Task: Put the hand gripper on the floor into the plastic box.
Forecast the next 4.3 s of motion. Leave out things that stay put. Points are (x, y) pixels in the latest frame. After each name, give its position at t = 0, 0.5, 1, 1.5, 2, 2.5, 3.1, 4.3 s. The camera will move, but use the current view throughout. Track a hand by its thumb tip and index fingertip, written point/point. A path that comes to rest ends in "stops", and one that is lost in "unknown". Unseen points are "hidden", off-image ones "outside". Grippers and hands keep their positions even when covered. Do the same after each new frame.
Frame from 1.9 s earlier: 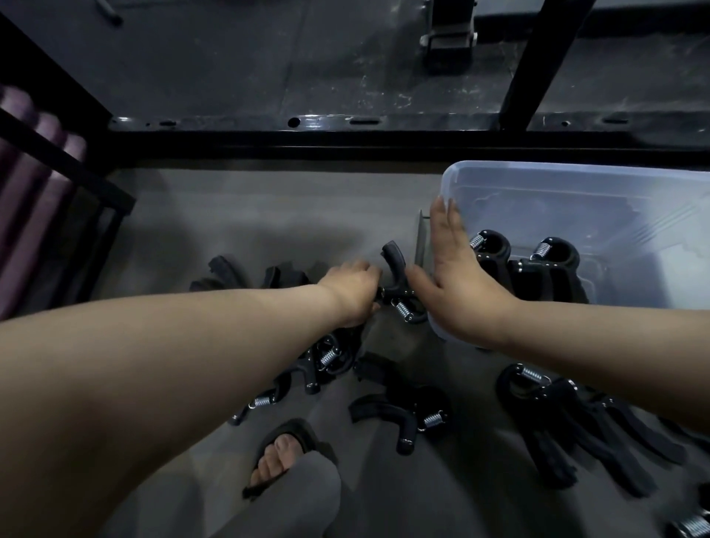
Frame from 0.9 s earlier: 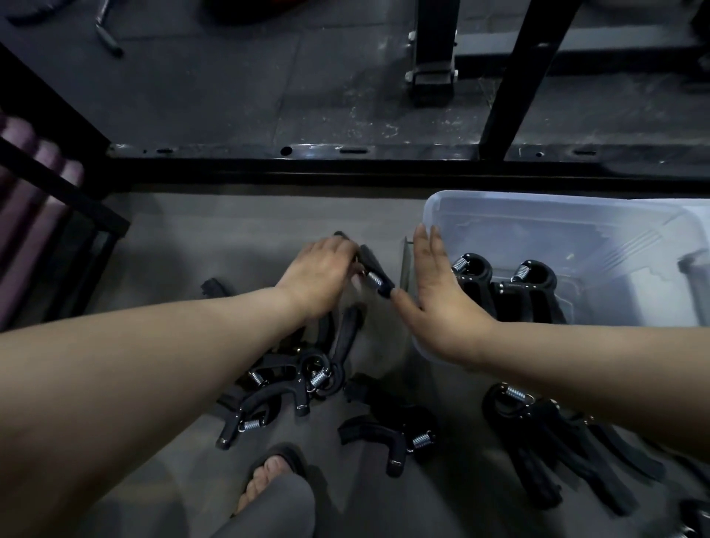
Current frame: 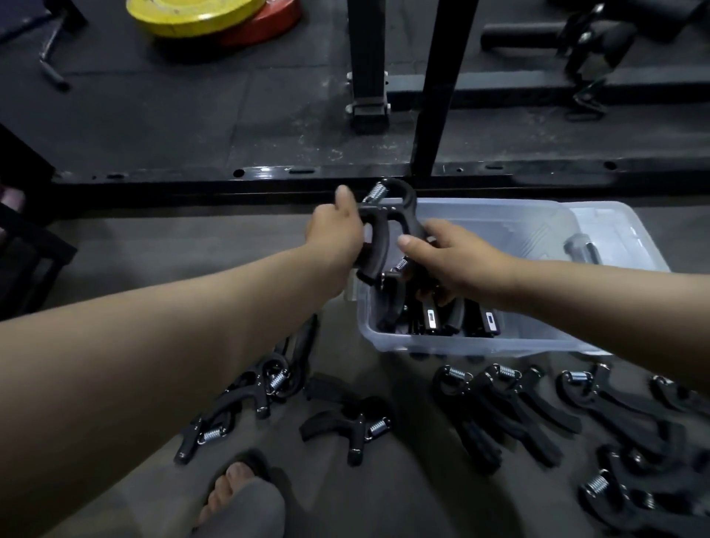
black hand gripper: (388, 222) (421, 276) (410, 279) (407, 281) (412, 277) stops
black hand gripper: (300, 349) (300, 349) (300, 349) (300, 349) (300, 349) (300, 349) (286, 343) (288, 326)
left hand: (338, 186)/(357, 220) (371, 258)/(373, 244) (368, 255)/(374, 237) (371, 252)/(370, 217) (368, 250)/(370, 215) (279, 307)/(273, 301) (298, 350)/(279, 309) (302, 298)/(290, 303)
right hand: (398, 238)/(405, 246) (439, 276)/(454, 296) (420, 284)/(438, 291) (419, 298)/(437, 281) (432, 249)/(445, 262) (335, 280)/(348, 238) (333, 287)/(344, 238) (332, 286)/(344, 236)

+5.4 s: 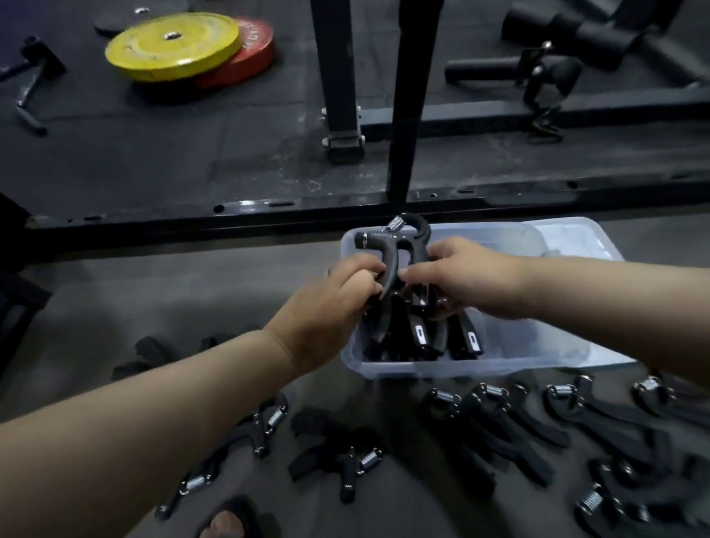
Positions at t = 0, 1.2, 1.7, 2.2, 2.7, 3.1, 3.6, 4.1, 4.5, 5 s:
black hand gripper: (399, 253) (446, 309) (445, 308) (444, 308) (444, 307) (438, 298) stops
black hand gripper: (218, 349) (218, 349) (218, 349) (218, 349) (218, 349) (218, 349) (223, 384) (225, 342) (281, 275) (318, 228)
left hand: (374, 294)/(379, 283) (372, 300)/(381, 283) (370, 303)/(379, 286) (370, 303)/(380, 286) (370, 304)/(379, 289) (330, 301)/(328, 265) (244, 351)/(231, 331) (240, 304)/(232, 302) (279, 251)/(279, 245) (352, 238)/(320, 206)
right hand: (401, 277)/(403, 281) (467, 322)/(467, 323) (460, 311)/(464, 309) (460, 314)/(464, 308) (458, 317)/(466, 308) (393, 288)/(401, 255) (318, 322)/(331, 263) (316, 320)/(330, 261) (321, 320)/(327, 265) (347, 280)/(331, 281)

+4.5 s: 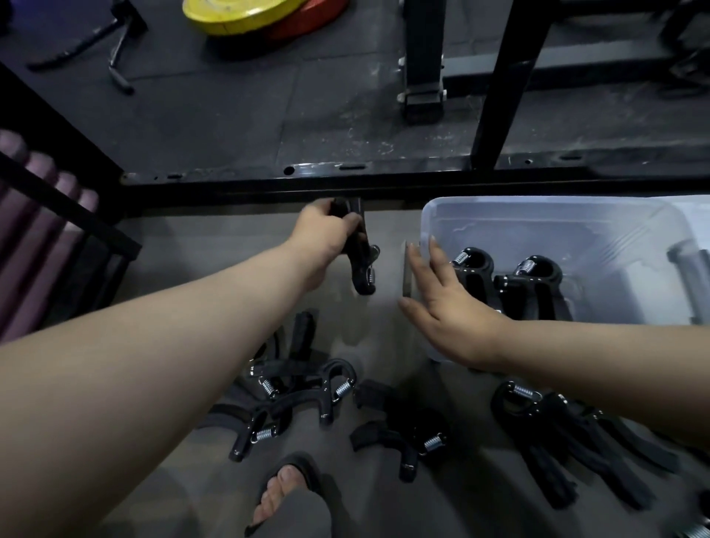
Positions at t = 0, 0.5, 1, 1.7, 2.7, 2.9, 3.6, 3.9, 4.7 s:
black hand gripper: (358, 246) (420, 197) (529, 261) (487, 276) (472, 277) (472, 277) (480, 277) stops
black hand gripper: (321, 395) (321, 395) (321, 395) (321, 395) (321, 395) (321, 395) (321, 395) (326, 391) (348, 333)
left hand: (355, 220)/(356, 213) (450, 210)/(416, 170) (499, 300)/(515, 259) (436, 271)/(452, 238) (435, 274)/(451, 247) (435, 275)/(451, 248) (406, 271)/(393, 244) (349, 356)/(342, 334) (352, 334)/(344, 324)
right hand: (398, 298)/(409, 239) (436, 257)/(413, 257) (507, 260)/(495, 262) (503, 279)/(513, 284) (482, 297)/(501, 275) (479, 296)/(500, 278) (416, 263)/(426, 232) (399, 282)/(418, 227) (399, 282)/(418, 226)

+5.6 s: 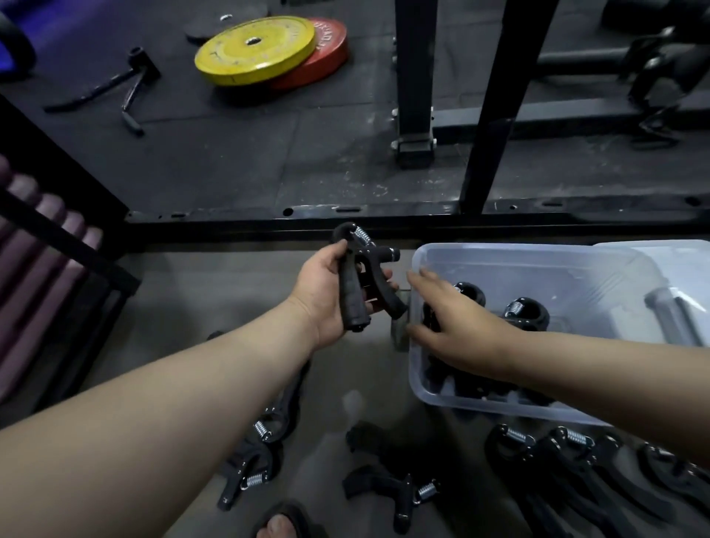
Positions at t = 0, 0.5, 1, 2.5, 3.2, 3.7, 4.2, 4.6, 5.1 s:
black hand gripper: (365, 270) (473, 260) (545, 294) (528, 335) (522, 320) stops
black hand gripper: (280, 408) (280, 408) (280, 408) (280, 408) (280, 408) (280, 408) (279, 403) (277, 401) (317, 330)
left hand: (348, 244)/(380, 261) (453, 265)/(474, 262) (437, 314)/(470, 291) (428, 322)/(449, 299) (414, 318)/(409, 276) (309, 368)/(301, 347) (307, 387)/(291, 353) (303, 378)/(295, 350) (327, 317)/(318, 304)
right hand: (407, 323)/(408, 265) (465, 297)/(457, 265) (547, 299)/(547, 312) (555, 352)/(564, 353) (466, 325)/(472, 288) (384, 316)/(400, 270) stops

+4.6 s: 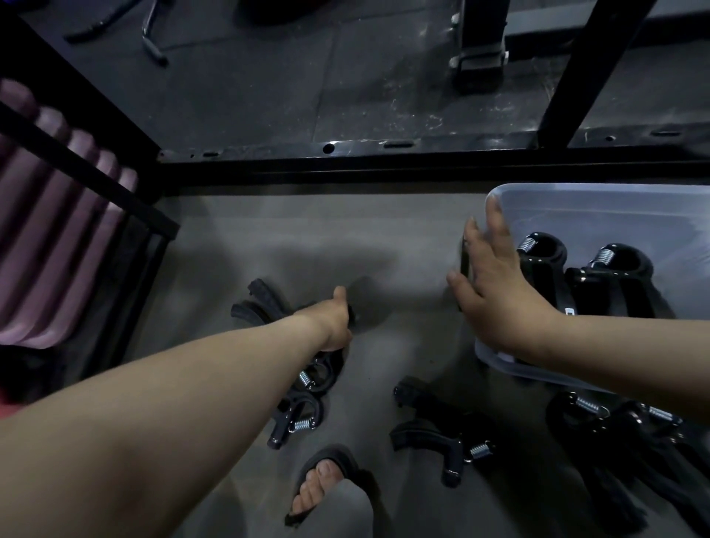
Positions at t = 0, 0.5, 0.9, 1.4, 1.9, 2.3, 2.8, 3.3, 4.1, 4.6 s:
black hand gripper: (325, 355) (372, 284) (393, 207) (563, 166) (649, 280) (580, 277) (552, 271) (547, 277) stops
left hand: (348, 330)/(339, 302) (376, 268)/(366, 254) (352, 187)/(344, 199) (524, 144)/(497, 139) (561, 318)/(591, 276) (497, 279)/(515, 237) (497, 276)/(515, 253) stops
right hand: (448, 273)/(468, 216) (448, 274)/(468, 217) (461, 301)/(462, 240) (576, 230)/(539, 235) (605, 267)/(578, 267) (584, 272)/(565, 272) (560, 277)/(569, 274) (557, 292)/(571, 264) (554, 339)/(574, 289) (568, 345)/(572, 289)

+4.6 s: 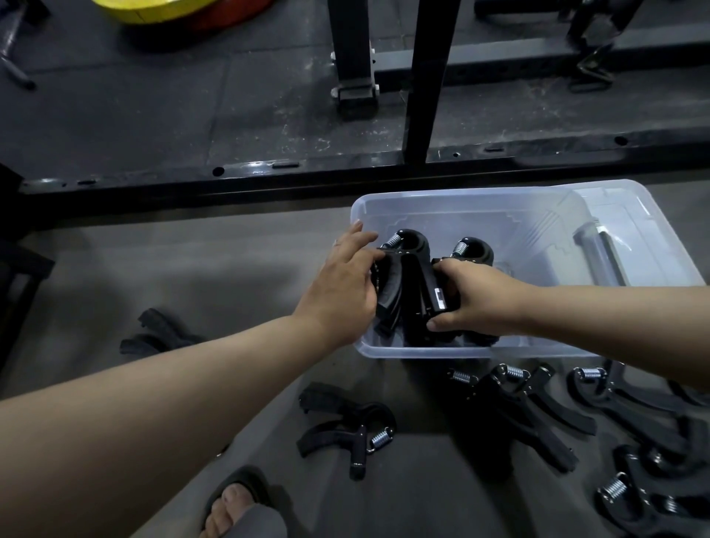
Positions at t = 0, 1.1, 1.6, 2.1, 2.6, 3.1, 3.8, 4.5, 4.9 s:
black hand gripper: (161, 336) (161, 336) (161, 336) (177, 327) (252, 284) (246, 233) (427, 247) (472, 267) (468, 269)
left hand: (364, 274)/(381, 255) (228, 335)/(223, 315) (195, 374)/(182, 334) (215, 341)/(197, 314) (252, 253)/(254, 254) (204, 204)/(233, 207) (365, 234)/(367, 224) (374, 264)/(366, 221) (374, 267)/(366, 223)
right hand: (428, 326)/(430, 279) (330, 286)/(355, 226) (330, 289)/(355, 228) (328, 288)/(353, 226) (329, 286)/(356, 224) (334, 318)/(344, 262) (437, 252)/(439, 237) (492, 271)/(488, 274) (487, 272)/(486, 268)

